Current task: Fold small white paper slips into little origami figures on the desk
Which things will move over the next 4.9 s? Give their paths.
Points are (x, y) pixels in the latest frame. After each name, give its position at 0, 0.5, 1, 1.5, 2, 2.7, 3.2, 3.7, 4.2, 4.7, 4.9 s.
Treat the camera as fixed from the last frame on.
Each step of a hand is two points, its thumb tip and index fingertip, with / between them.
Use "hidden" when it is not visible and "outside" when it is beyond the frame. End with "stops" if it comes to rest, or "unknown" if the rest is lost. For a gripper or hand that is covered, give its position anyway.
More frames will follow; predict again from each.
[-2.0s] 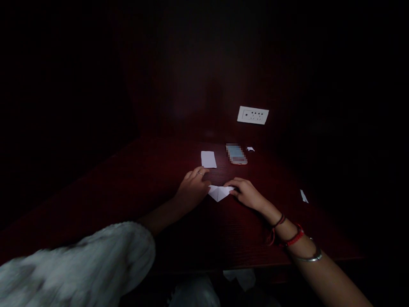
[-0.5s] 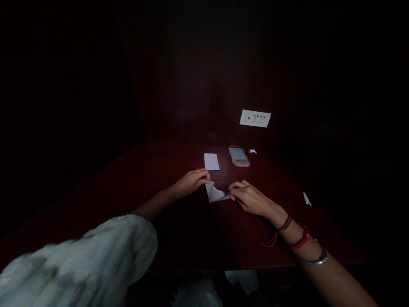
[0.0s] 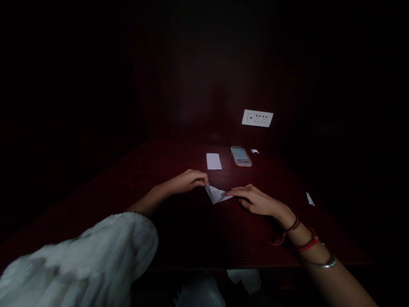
creased white origami paper: (217, 195) (220, 193) (225, 193) (223, 191) (222, 190) (223, 188) (223, 187) (223, 187) (223, 187) (222, 187) (220, 189)
right hand: (242, 201)/(226, 197) (236, 199)/(235, 200) (237, 188)/(232, 183) (234, 183)/(232, 178) (232, 181)/(232, 182) (229, 183)/(227, 177) (230, 181)/(229, 175) (230, 183)/(227, 173) (230, 184)/(227, 172) (227, 185)/(223, 179) (227, 184)/(222, 181)

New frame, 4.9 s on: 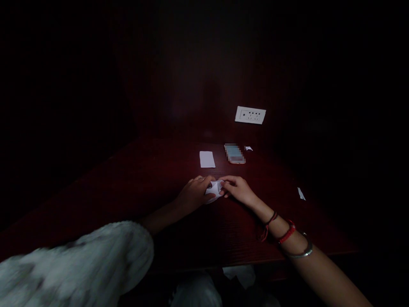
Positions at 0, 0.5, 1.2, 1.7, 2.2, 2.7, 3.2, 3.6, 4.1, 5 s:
creased white origami paper: (215, 189) (217, 197) (218, 204) (220, 199) (215, 195) (218, 197) (215, 198) stops
left hand: (215, 195)/(215, 184) (214, 194)/(216, 187) (215, 199)/(216, 195) (219, 191)/(214, 190) (215, 185)/(217, 186) stops
right hand: (222, 184)/(217, 182) (223, 190)/(217, 184) (220, 193)/(218, 190) (225, 187)/(219, 181) (222, 184)/(219, 184) (221, 184)/(218, 182) (222, 182)/(221, 186) (220, 186)/(220, 188) (221, 184)/(219, 187) (219, 187)/(219, 189)

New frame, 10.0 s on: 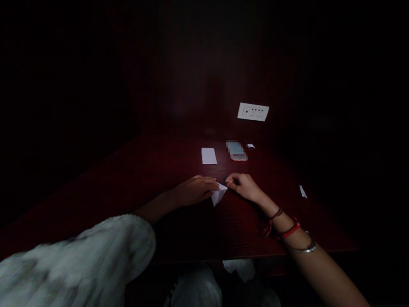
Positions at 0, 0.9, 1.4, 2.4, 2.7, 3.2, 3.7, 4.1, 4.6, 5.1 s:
creased white origami paper: (218, 194) (218, 187) stops
left hand: (213, 193)/(222, 190) (213, 188)/(216, 180) (214, 189)/(216, 180) (215, 189)/(216, 178) (215, 191)/(216, 177) (215, 189)/(219, 173) (217, 189)/(218, 172) (209, 184)/(214, 170) (208, 184)/(216, 176) (211, 186)/(216, 172)
right hand: (229, 184)/(226, 184) (228, 187)/(227, 184) (225, 189)/(222, 177) (226, 186)/(222, 166) (225, 182)/(222, 165) (225, 184)/(220, 170) (223, 185)/(218, 177) (221, 187)/(218, 180) (219, 189)/(216, 176) (220, 185)/(216, 179)

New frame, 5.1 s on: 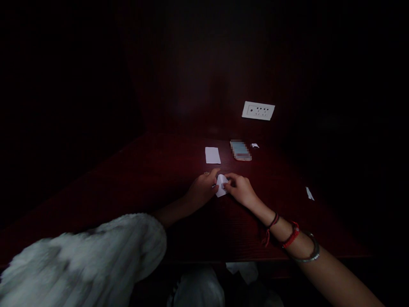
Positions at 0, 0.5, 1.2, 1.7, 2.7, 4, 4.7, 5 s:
creased white origami paper: (221, 185) (221, 184) (220, 185) (221, 186) (220, 186) (222, 175) stops
left hand: (216, 185)/(221, 172) (213, 182)/(218, 182) (215, 183)/(219, 181) (219, 185)/(219, 183) (219, 183)/(218, 182) (221, 178)/(222, 176) stops

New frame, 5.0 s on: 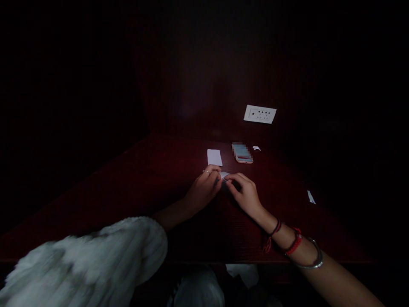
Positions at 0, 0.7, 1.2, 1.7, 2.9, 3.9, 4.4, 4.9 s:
creased white origami paper: (224, 177) (224, 184) (226, 185) (225, 186) (225, 187) (225, 189) stops
left hand: (221, 181)/(222, 181) (223, 182)/(226, 181) (223, 184)/(225, 183) (223, 183)/(226, 182) (225, 184)/(225, 185) (225, 190)/(225, 176) (224, 189)/(225, 182) (222, 186)/(223, 185)
right hand: (230, 183)/(225, 179) (229, 184)/(225, 179) (228, 184)/(224, 182) (227, 184)/(223, 183) (228, 184)/(226, 187) (231, 185)/(230, 186) (229, 187)/(228, 189) (229, 188)/(230, 191)

